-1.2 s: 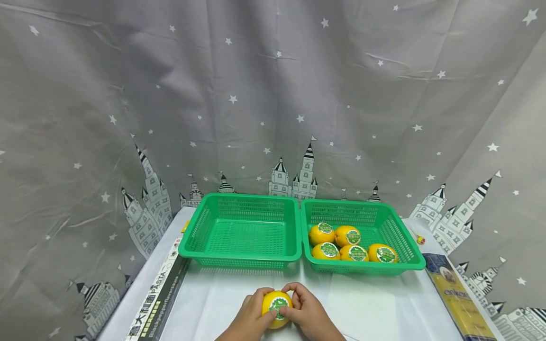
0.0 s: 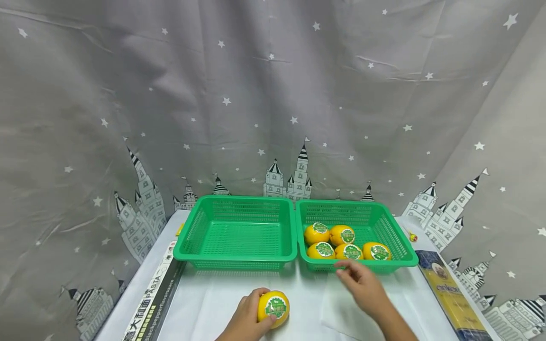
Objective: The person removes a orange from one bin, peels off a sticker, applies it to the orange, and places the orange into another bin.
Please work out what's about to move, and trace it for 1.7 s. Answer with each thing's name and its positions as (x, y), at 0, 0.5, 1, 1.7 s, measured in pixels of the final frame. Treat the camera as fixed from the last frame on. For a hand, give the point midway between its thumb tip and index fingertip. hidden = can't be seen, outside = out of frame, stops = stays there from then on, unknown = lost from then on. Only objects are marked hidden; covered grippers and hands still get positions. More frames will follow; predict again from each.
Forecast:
orange with green sticker: (274, 309) (273, 309) (344, 261) (367, 236)
left hand: (264, 303) (266, 306) (335, 260) (355, 236)
right hand: (325, 267) (380, 246) stops

